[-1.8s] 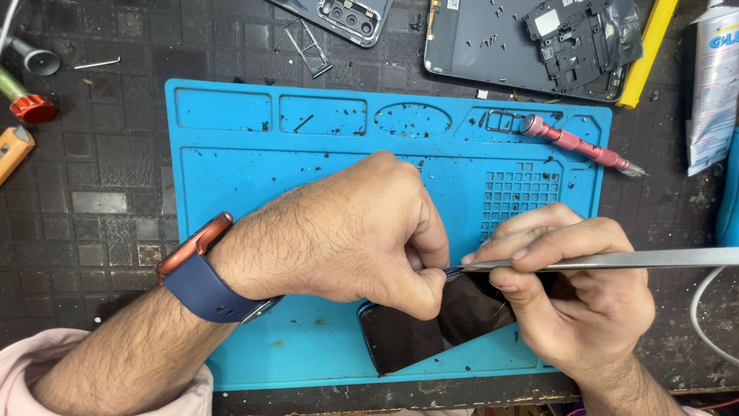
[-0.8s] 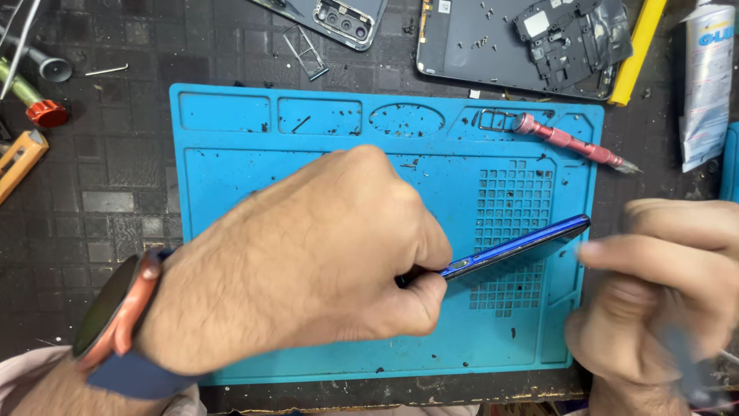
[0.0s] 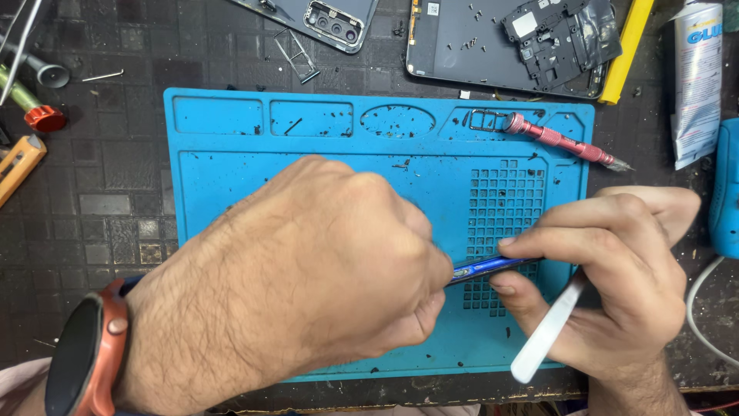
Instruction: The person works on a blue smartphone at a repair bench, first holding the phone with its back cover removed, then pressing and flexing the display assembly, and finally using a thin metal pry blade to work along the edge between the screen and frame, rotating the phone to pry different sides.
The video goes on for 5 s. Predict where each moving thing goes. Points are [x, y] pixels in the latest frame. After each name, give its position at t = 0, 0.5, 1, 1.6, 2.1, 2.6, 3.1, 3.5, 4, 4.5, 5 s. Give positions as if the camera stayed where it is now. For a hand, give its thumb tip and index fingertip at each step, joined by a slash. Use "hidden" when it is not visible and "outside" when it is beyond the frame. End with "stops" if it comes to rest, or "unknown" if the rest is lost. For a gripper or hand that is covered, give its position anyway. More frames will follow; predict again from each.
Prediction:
blue smartphone: [462, 275] [469, 256] [476, 258] [480, 255] [478, 247] [476, 247] [478, 244] [474, 241] [476, 248] stops
flat silver metal tweezers (pry tool): [563, 307] [587, 319] [570, 329] [579, 336] [564, 332] [561, 347] [559, 331] [538, 317] [525, 325] [526, 321] [529, 309]
left hand: [428, 288]/[392, 287] [446, 293]/[437, 255] [459, 280]/[462, 246] [462, 273]/[464, 239] [464, 262]/[462, 234] [447, 259]/[463, 249] [467, 263]/[464, 230] [455, 249]/[461, 228] [436, 248]/[454, 248] [455, 269]/[453, 245] [450, 264]/[451, 238]
right hand: [488, 270]/[523, 239] [500, 247]/[544, 238] [493, 260]/[523, 236] [488, 249]/[511, 240] [492, 248]/[516, 235] [487, 253]/[505, 243] [492, 242]/[513, 231] [482, 239]/[502, 231] [485, 254]/[490, 247] [485, 250]/[496, 248] [491, 246]/[519, 243]

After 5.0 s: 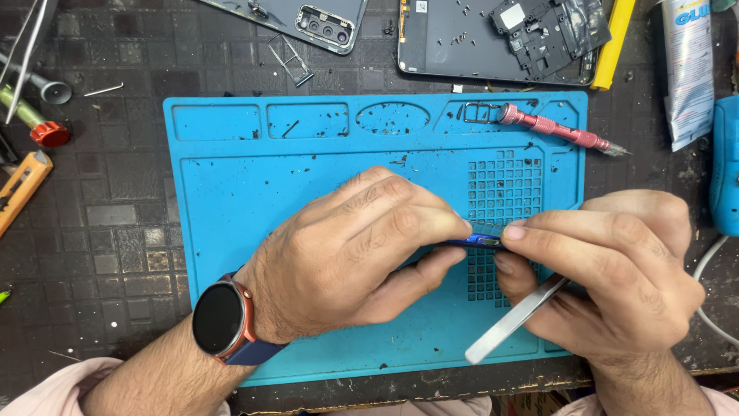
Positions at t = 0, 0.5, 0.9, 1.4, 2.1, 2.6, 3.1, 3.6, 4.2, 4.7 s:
blue smartphone: [478, 242] [474, 242] [467, 238] [474, 236] [465, 241] [452, 236] [454, 228] [458, 226] [394, 247] [402, 270]
flat silver metal tweezers (pry tool): [537, 298] [533, 304] [514, 305] [519, 298] [503, 299] [488, 280] [487, 257] [504, 256] [481, 235] [479, 199]
left hand: [456, 256]/[455, 230] [453, 249]/[461, 225] [452, 244]/[456, 221] [446, 246]/[451, 220] [446, 246]/[452, 224] [435, 241]/[438, 226] [431, 237]/[435, 220] [436, 238]/[429, 206] [387, 196]/[381, 146] [416, 223]/[403, 179]
right hand: [496, 237]/[524, 233] [494, 254]/[488, 248] [507, 266]/[484, 237] [496, 228]/[502, 239] [499, 254]/[479, 238] [485, 246]/[473, 233] [477, 231]/[487, 210] [478, 232]/[491, 214] [434, 283]/[439, 256] [455, 244]/[439, 237]

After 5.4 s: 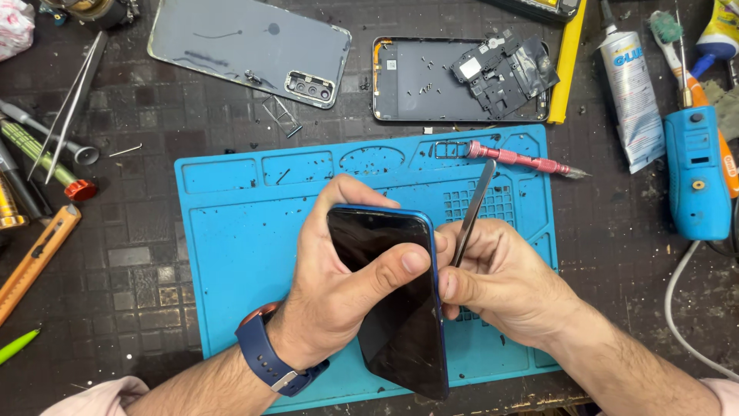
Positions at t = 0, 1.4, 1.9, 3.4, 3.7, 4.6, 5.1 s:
blue smartphone: [395, 300] [389, 288] [381, 282] [376, 270] [376, 259] [384, 269] [387, 264]
flat silver metal tweezers (pry tool): [466, 229] [469, 221] [466, 223] [459, 234] [470, 226] [470, 218] [478, 214]
left hand: [411, 256]/[382, 214] [413, 260]/[365, 205] [396, 254]/[351, 201] [394, 238]/[350, 197] [395, 236]/[367, 175] [416, 255]/[370, 183] [420, 248]/[381, 188]
right hand: [447, 276]/[437, 267] [447, 274]/[449, 274] [443, 285]/[431, 282] [454, 316]/[446, 292] [437, 299]/[444, 284] [444, 274]/[442, 268] [446, 269]/[446, 269]

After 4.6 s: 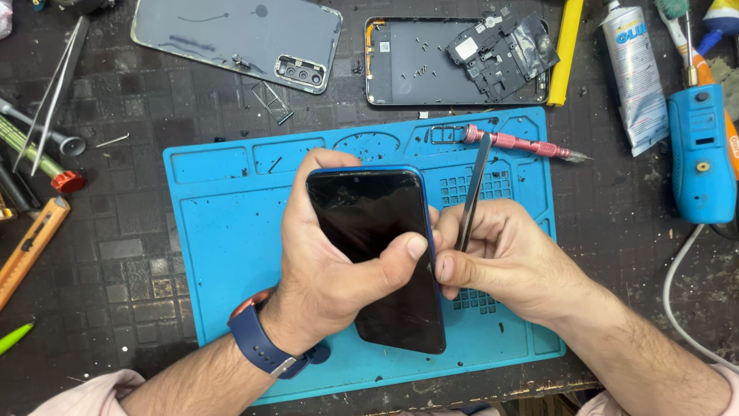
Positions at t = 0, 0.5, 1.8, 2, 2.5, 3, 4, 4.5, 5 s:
flat silver metal tweezers (pry tool): [470, 206] [478, 202] [485, 212] [482, 215] [484, 214] [480, 215] [482, 217] [489, 220] [493, 218]
left hand: [415, 244]/[368, 172] [418, 237]/[378, 176] [420, 246]/[379, 182] [418, 250]/[380, 177] [418, 248]/[378, 181] [414, 249]/[373, 178] stops
right hand: [444, 262]/[442, 257] [446, 258]/[446, 258] [443, 263]/[453, 270] [443, 267]/[453, 275] [443, 269]/[456, 275] [443, 276]/[449, 274] [444, 271]/[447, 271] [445, 276]/[452, 277] [447, 273]/[452, 276]

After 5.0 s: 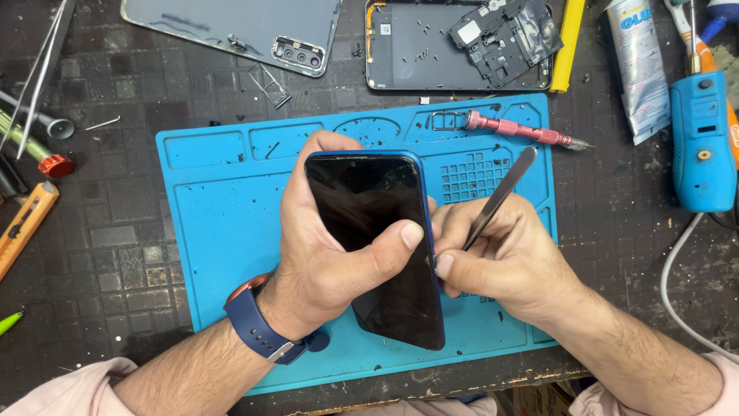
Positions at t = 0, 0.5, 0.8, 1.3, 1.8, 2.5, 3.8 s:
blue smartphone: [381, 247] [380, 249] [379, 251] [379, 249] [377, 243] [440, 222] [425, 229]
flat silver metal tweezers (pry tool): [491, 208] [482, 204] [485, 207] [485, 205] [465, 206] [531, 252] [481, 284]
left hand: [410, 229]/[368, 162] [408, 232]/[370, 165] [410, 231]/[371, 163] [410, 231]/[368, 166] [405, 228]/[361, 157] [369, 219]/[203, 200] [411, 242]/[407, 230]
right hand: [444, 264]/[448, 267] [441, 256]/[445, 259] [438, 259]/[448, 263] [438, 259]/[448, 264] [441, 248]/[441, 252] [474, 236]/[498, 193] [437, 230]/[449, 215]

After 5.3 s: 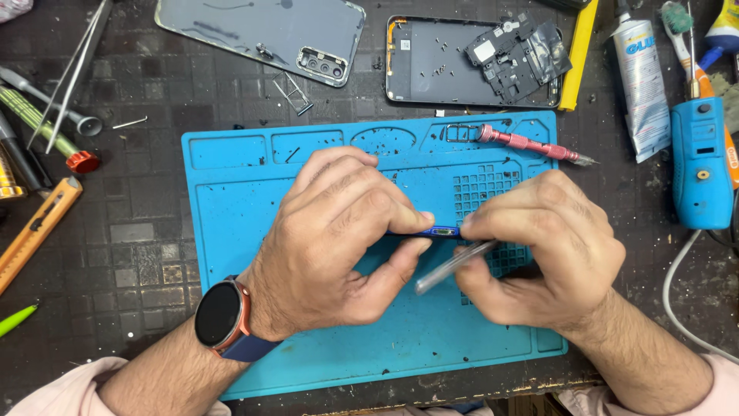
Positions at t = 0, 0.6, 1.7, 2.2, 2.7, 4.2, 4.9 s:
blue smartphone: [439, 232] [402, 218] [376, 267] [382, 269] [384, 267] [380, 255] [382, 259]
flat silver metal tweezers (pry tool): [471, 253] [507, 204] [544, 245] [548, 244] [551, 241] [479, 207] [477, 205]
left hand: [417, 244]/[411, 228] [420, 227]/[356, 144] [408, 242]/[395, 169] [418, 249]/[397, 174] [425, 249]/[398, 173] [409, 227]/[391, 165] [416, 237]/[394, 172]
right hand: [462, 232]/[480, 218] [471, 238]/[477, 216] [517, 271]/[496, 245] [504, 268]/[494, 247] [499, 263]/[499, 248] [437, 253]/[436, 251] [437, 258]/[443, 261]

